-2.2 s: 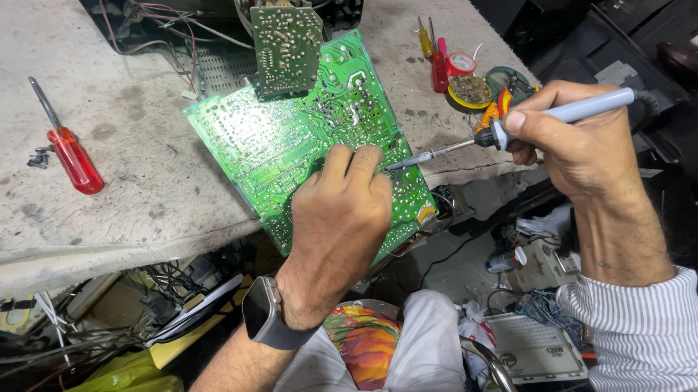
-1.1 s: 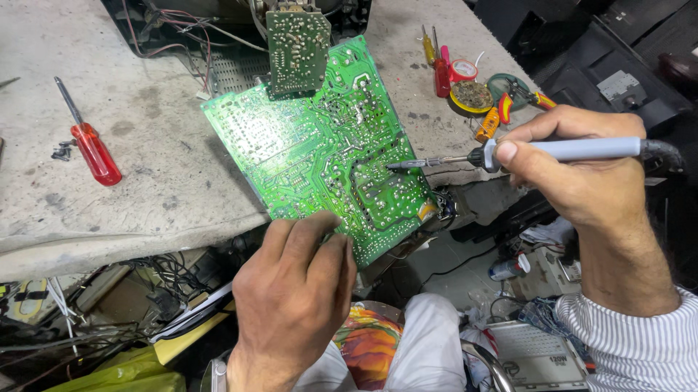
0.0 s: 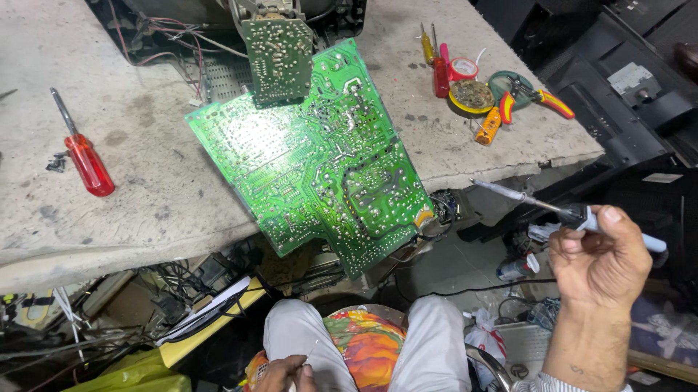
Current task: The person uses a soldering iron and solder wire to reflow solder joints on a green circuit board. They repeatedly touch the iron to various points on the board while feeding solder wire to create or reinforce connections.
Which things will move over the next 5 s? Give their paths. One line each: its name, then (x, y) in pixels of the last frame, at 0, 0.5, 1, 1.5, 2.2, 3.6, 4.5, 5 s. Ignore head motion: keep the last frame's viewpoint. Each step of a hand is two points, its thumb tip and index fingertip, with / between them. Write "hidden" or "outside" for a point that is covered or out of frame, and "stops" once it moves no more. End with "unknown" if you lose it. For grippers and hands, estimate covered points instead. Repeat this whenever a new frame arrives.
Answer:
soldering iron with grey-blue handle: (580, 218) (558, 216) (532, 208) (512, 199) (505, 197) (469, 166) (450, 145) (451, 138)
small red-and-white pack of solder wire: (291, 387) (284, 389) (277, 391) (265, 386) (265, 386) (247, 231) hidden hidden
left hand: (307, 354)/(300, 350) (299, 365)/(297, 353) (289, 363)/(284, 356) (282, 359)/(271, 356) (283, 361)/(270, 373) (271, 205)/(257, 202) (285, 182)/(281, 180) (280, 180)/(273, 178)
right hand: (610, 218)/(594, 220) (590, 221)/(577, 227) (552, 217)/(554, 214) (532, 213)/(532, 205) (529, 208)/(523, 205) (497, 169)/(485, 165) (470, 141)/(470, 143) (471, 131)/(472, 136)

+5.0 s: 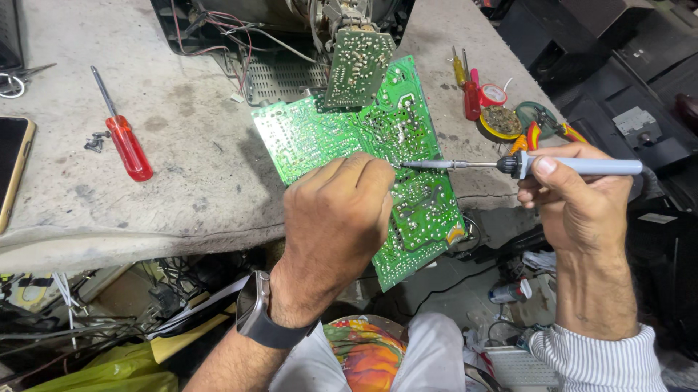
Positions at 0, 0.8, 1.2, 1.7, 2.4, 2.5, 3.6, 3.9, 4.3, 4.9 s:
soldering iron with grey-blue handle: (520, 166) (511, 184) (513, 146) (518, 140) (510, 171) (512, 171) (596, 258) (590, 266) (612, 282) (620, 297)
small red-and-white pack of solder wire: hidden hidden hidden hidden hidden hidden (175, 266) (174, 185) (186, 176) (211, 175)
left hand: (378, 191)/(377, 189) (391, 186)/(388, 185) (394, 188)/(394, 186) (395, 187)/(399, 184) (402, 186)/(404, 182) (402, 192)/(400, 192) (205, 227)/(194, 237) (213, 180)/(180, 162) (200, 181)/(183, 152) (225, 184)/(210, 159)
right hand: (544, 162)/(540, 165) (533, 202)/(544, 175) (530, 141)/(536, 133) (535, 131)/(540, 131) (524, 177)/(541, 161) (526, 177)/(539, 160) (621, 273)/(606, 276) (619, 282)/(600, 281) (636, 294)/(615, 298) (641, 306)/(622, 316)

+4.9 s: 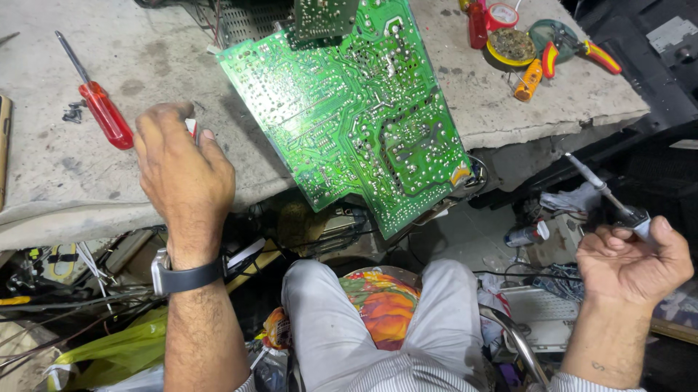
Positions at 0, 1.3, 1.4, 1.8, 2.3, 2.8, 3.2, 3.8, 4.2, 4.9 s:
soldering iron with grey-blue handle: (638, 221) (554, 212) (539, 209) (514, 201) (509, 203) (505, 198) (504, 197) (510, 170) (514, 153) (508, 164)
small red-and-white pack of solder wire: (192, 130) (205, 262) (235, 275) (302, 262) (325, 259) (328, 244) (329, 240) (332, 240) stops
left hand: (209, 138)/(187, 112) (227, 221)/(216, 225) (260, 238)/(245, 236) (333, 237)/(306, 226) (352, 234)/(330, 224) (355, 222)/(331, 208) (354, 218)/(332, 206) (355, 217)/(334, 208) stops
right hand: (660, 228)/(639, 240) (585, 217)/(567, 218) (570, 210)/(554, 213) (541, 202)/(527, 202) (537, 203)/(522, 202) (532, 197)/(518, 197) (528, 192)/(519, 193) (535, 172)/(526, 165) (542, 148)/(532, 144) (532, 161)/(528, 143)

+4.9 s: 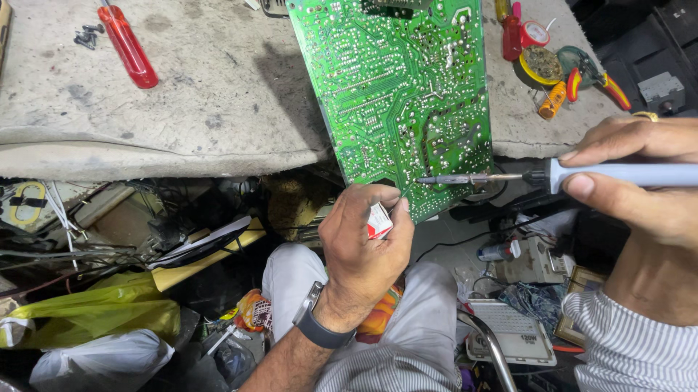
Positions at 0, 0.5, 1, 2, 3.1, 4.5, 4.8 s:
soldering iron with grey-blue handle: (553, 175) (554, 161) (553, 159) (547, 192) (556, 185) (537, 222) (528, 236)
small red-and-white pack of solder wire: (378, 221) (380, 224) (381, 225) (385, 222) (393, 227) (344, 283) (348, 288)
left hand: (402, 202)/(390, 191) (404, 203)/(391, 193) (404, 203)/(393, 196) (407, 203)/(397, 194) (412, 205)/(404, 199) (362, 281)/(358, 271) (364, 288)/(361, 277)
right hand: (578, 176)/(579, 158) (580, 159)/(578, 152) (579, 144)/(577, 144) (566, 194)/(577, 180) (577, 168)/(584, 169) (565, 218)/(559, 222) (556, 238)/(544, 238)

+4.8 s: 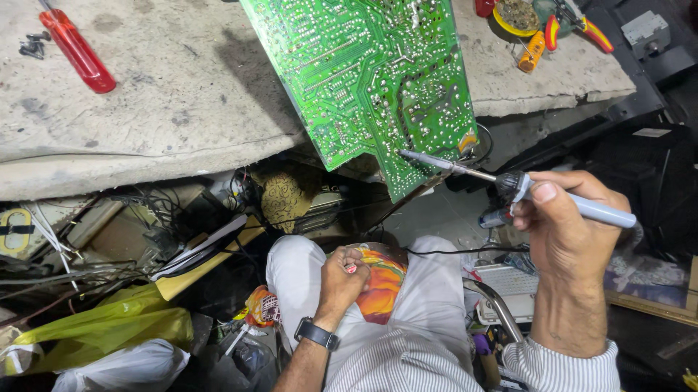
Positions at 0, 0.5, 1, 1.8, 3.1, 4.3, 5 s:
soldering iron with grey-blue handle: (519, 187) (510, 198) (504, 200) (504, 198) (497, 196) stops
small red-and-white pack of solder wire: (350, 268) (352, 271) (351, 270) (350, 269) (354, 271) (360, 273) (364, 275)
right hand: (546, 185)/(535, 187) (535, 199)/(526, 197) (526, 201)/(521, 195) (520, 208)/(522, 193) (513, 205)/(514, 191) (507, 209)/(510, 194) (509, 211)/(510, 197)

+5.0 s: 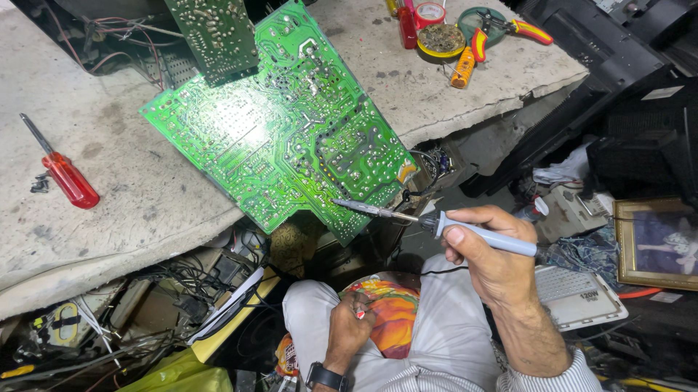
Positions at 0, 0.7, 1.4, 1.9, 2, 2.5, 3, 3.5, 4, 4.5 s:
soldering iron with grey-blue handle: (437, 223) (482, 197) (476, 192) (480, 187) (480, 185) (482, 181) (483, 179) (484, 177) (485, 175) (490, 169)
small red-and-white pack of solder wire: (360, 314) (362, 314) (359, 311) (349, 277) (360, 243) (378, 178) (380, 175) (377, 178) (385, 289) (372, 330)
left hand: (371, 311)/(366, 297) (370, 311)/(366, 298) (372, 307)/(368, 296) (362, 246)/(347, 236) (372, 216)/(355, 195) (373, 164)/(375, 128) (374, 162)/(381, 134) (377, 165)/(377, 138) (397, 275)/(390, 257) (383, 326)/(376, 306)
right hand: (455, 232)/(455, 217) (508, 198)/(499, 193) (497, 190)/(490, 190) (498, 181)/(496, 182) (499, 180)/(498, 180) (502, 176)/(500, 177) (502, 172)/(500, 174) (503, 169)/(501, 173) (505, 167)/(503, 172) (512, 162)/(507, 159)

